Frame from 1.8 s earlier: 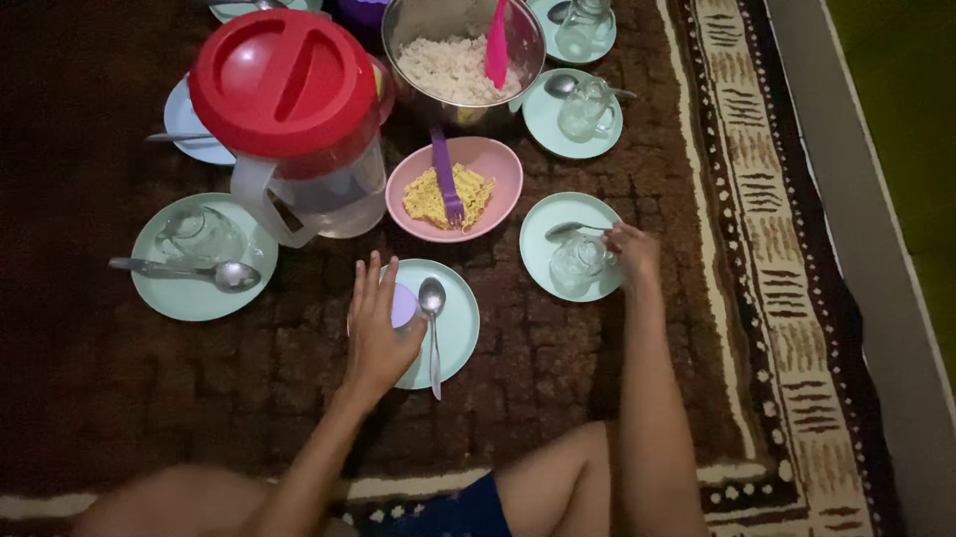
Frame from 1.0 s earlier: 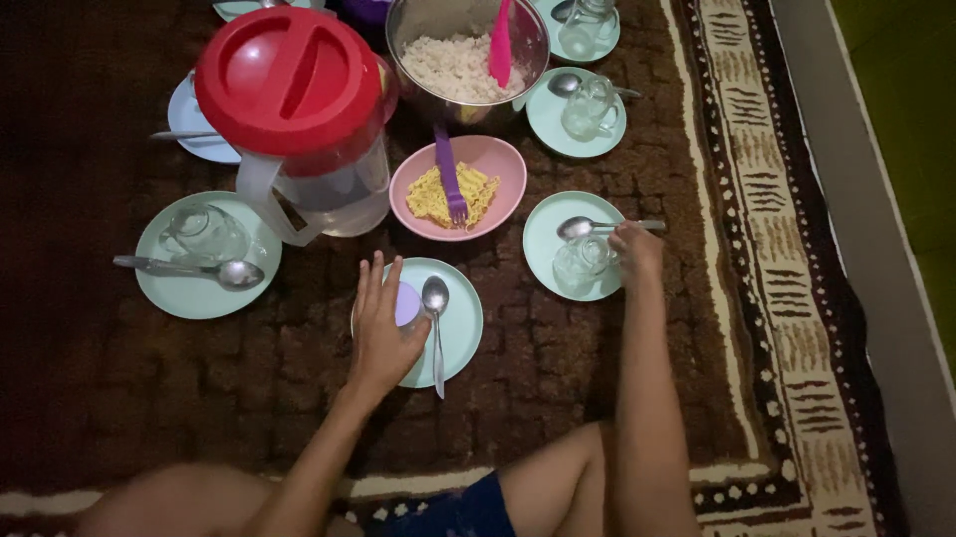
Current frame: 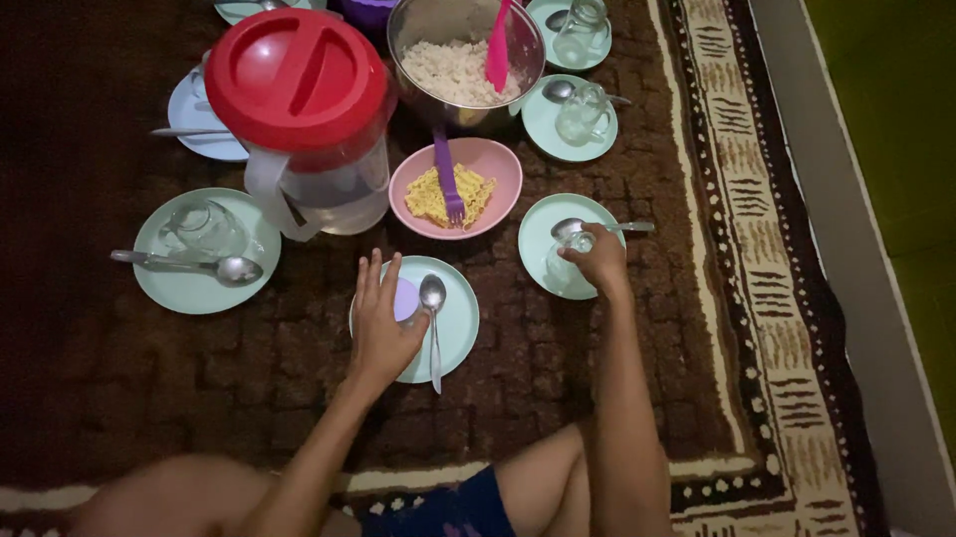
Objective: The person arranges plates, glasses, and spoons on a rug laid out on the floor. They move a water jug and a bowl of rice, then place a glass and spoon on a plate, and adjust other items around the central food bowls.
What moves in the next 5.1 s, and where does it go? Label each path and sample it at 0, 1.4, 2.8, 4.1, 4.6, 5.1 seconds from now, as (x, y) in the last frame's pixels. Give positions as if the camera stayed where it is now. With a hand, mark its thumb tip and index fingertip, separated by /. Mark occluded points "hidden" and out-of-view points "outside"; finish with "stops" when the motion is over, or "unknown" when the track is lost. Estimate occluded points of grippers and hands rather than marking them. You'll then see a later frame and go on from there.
mint green plate: (569, 116) (573, 119) (589, 125) (583, 130) stops
right hand: (560, 251)/(581, 225) (548, 180)/(558, 168) (577, 169)/(593, 173) (536, 209)/(555, 182) (540, 185)/(555, 163) (537, 189)/(554, 160)

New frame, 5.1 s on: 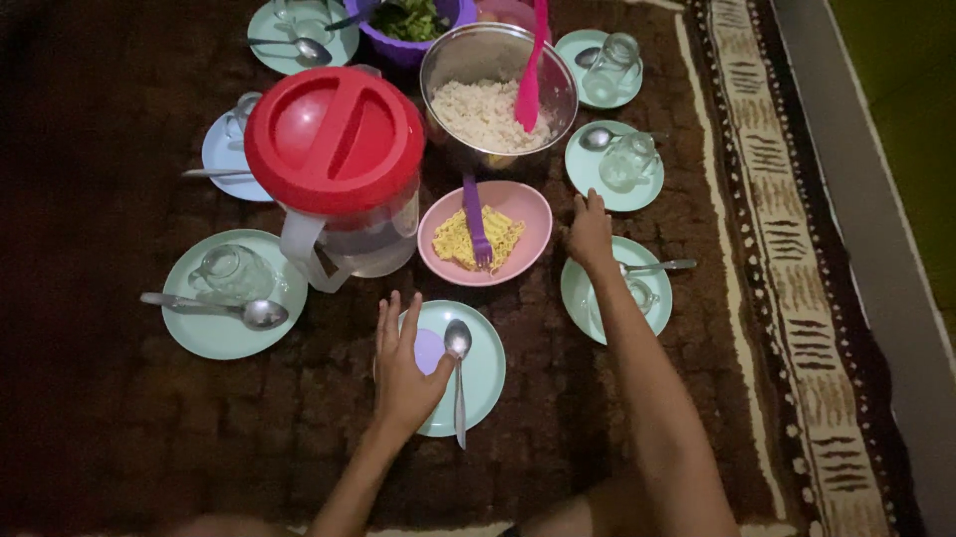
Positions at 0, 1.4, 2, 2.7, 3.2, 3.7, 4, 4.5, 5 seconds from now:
mint green plate: (444, 368) (434, 369) (435, 390) stops
lavender plastic cup: (427, 352) (427, 352) (418, 352) (422, 365) (423, 365) (421, 366) (424, 361) (427, 374) (425, 379)
metal spoon: (459, 370) (459, 370) (459, 370) (468, 344) (460, 332) (461, 338) (432, 366) (448, 355) (469, 339)
left hand: (449, 354)/(418, 294) (408, 361)/(389, 333) (419, 396)/(401, 339) (423, 415)/(422, 356) (421, 421)/(420, 356) (423, 418)/(421, 354) (423, 419)/(414, 357) (425, 429)/(420, 358) (424, 436)/(412, 362)
right hand: (561, 224)/(579, 195) (495, 356)/(494, 338) (461, 367)/(470, 349) (487, 360)/(481, 350) (468, 355)/(460, 365) (464, 371)/(463, 377) (438, 394)/(452, 395) (453, 387)/(461, 390) (470, 373)/(477, 374)

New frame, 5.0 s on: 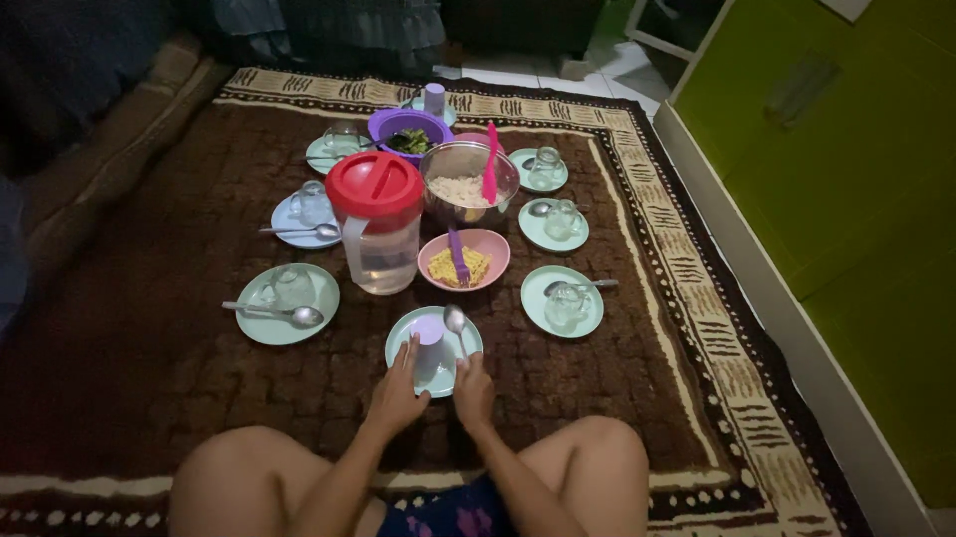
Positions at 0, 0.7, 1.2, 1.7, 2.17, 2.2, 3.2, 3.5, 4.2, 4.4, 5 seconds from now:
metal spoon: (459, 333) (454, 357) (451, 367) (446, 381) stops
left hand: (426, 392)/(418, 331) (427, 391)/(419, 329) (408, 347)/(408, 297) (402, 337)/(388, 291) (403, 338)/(391, 290) (404, 338)/(391, 290) (406, 343)/(390, 295) (407, 343)/(399, 314) (405, 341)/(399, 308) (403, 339)/(391, 299) (403, 339)/(393, 306)
right hand: (460, 360)/(466, 365) (460, 379)/(467, 375) (448, 331)/(463, 305) (405, 297)/(431, 266) (406, 302)/(433, 278) (406, 302)/(434, 278) (405, 306)/(429, 288) (407, 308)/(428, 288) (407, 307)/(428, 294) (407, 307)/(430, 288) (406, 307)/(432, 283)

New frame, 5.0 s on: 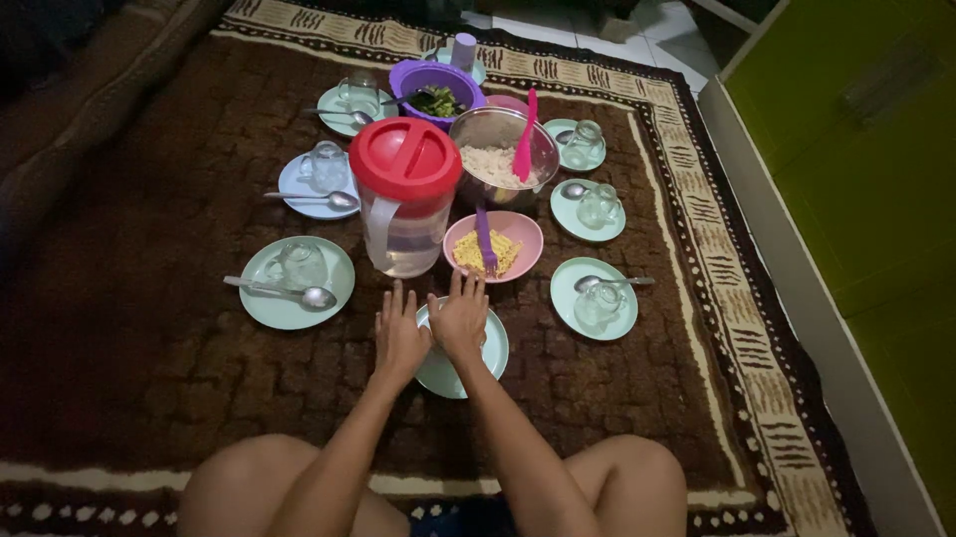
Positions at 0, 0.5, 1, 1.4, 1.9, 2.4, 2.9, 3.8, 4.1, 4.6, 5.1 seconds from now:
left hand: (422, 331)/(413, 294) (420, 329)/(402, 279) (418, 328)/(404, 279) (409, 309)/(398, 256) (338, 287)/(334, 222) (340, 265)/(337, 208) (391, 273)/(394, 205) (384, 349)/(387, 317) (397, 362)/(388, 315) (411, 371)/(400, 318) (430, 363)/(404, 321)
right hand: (428, 296)/(457, 271) (428, 297)/(453, 275) (427, 290)/(453, 275) (436, 272)/(456, 247) (431, 255)/(460, 194) (443, 276)/(471, 205) (482, 279)/(516, 235) (459, 383)/(477, 346) (459, 385)/(473, 352) (461, 386)/(485, 345) (461, 386)/(483, 345)

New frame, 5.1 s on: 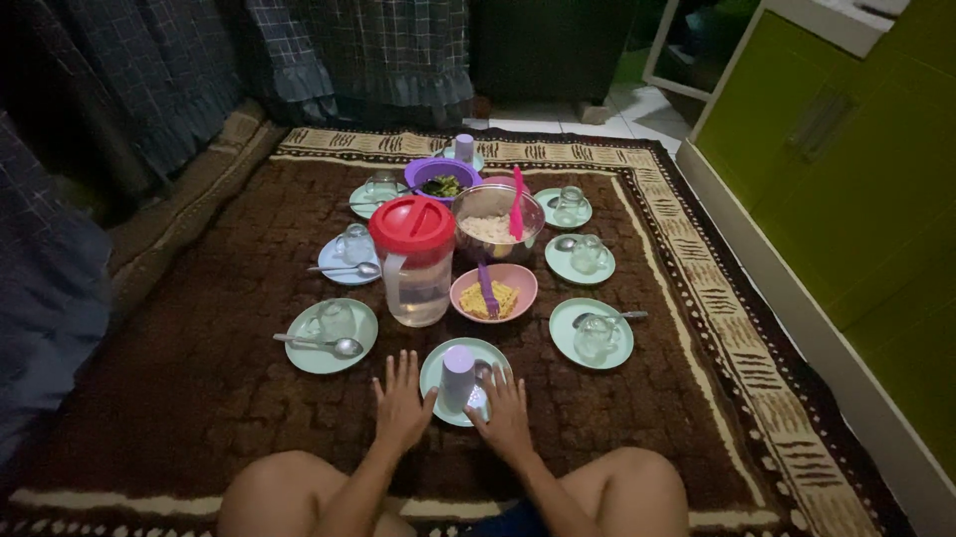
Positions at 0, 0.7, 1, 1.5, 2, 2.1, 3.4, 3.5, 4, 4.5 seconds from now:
left hand: (436, 386)/(412, 351) (435, 398)/(418, 354) (434, 401)/(417, 354) (435, 400)/(414, 353) (436, 400)/(414, 355) (436, 399)/(416, 358) (434, 397)/(413, 352) (433, 398)/(414, 356) (430, 370)/(419, 324) (435, 266)/(414, 217)
right hand: (465, 407)/(481, 368) (462, 410)/(483, 366) (462, 410)/(482, 368) (461, 410)/(480, 370) (462, 412)/(479, 373) (461, 411)/(479, 372) (462, 411)/(478, 373) (461, 412)/(477, 373) (464, 380)/(483, 338) (445, 257)/(465, 219)

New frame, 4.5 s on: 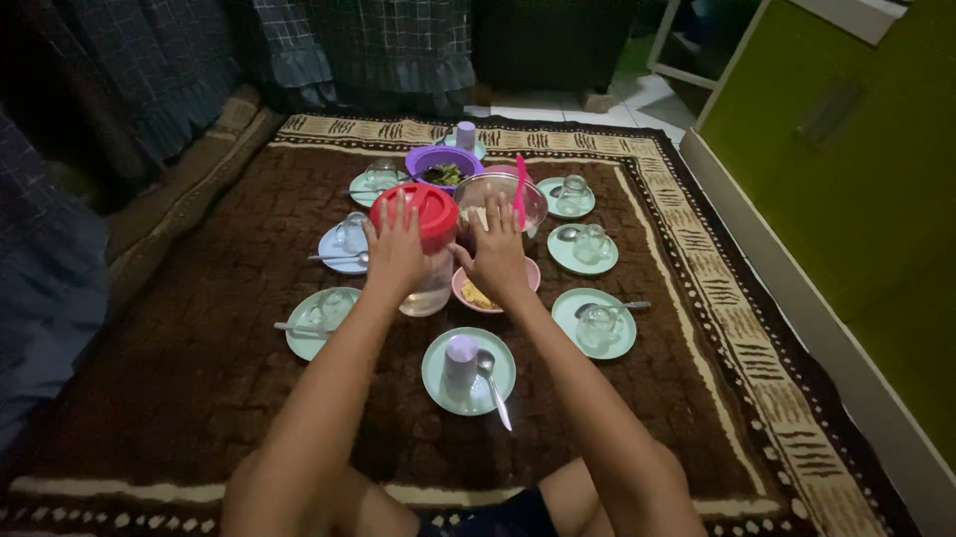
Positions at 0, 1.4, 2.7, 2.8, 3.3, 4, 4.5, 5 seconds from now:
pink rice paddle: (520, 195) (520, 195) (520, 195) (520, 195) (520, 195) (523, 206) (518, 211) (498, 190)
left hand: (438, 257)/(417, 207) (450, 200)/(452, 163) (470, 195)/(457, 153) (472, 199)/(462, 151) (516, 234)/(510, 209) (510, 242)/(488, 224) (512, 238)/(496, 225) (506, 258)/(455, 242)
right hand: (448, 249)/(469, 210) (531, 241)/(542, 179) (507, 237)/(506, 187) (505, 231)/(505, 182) (523, 240)/(519, 202) (515, 203)/(511, 204) (502, 205)/(505, 214) (497, 192)/(494, 190)

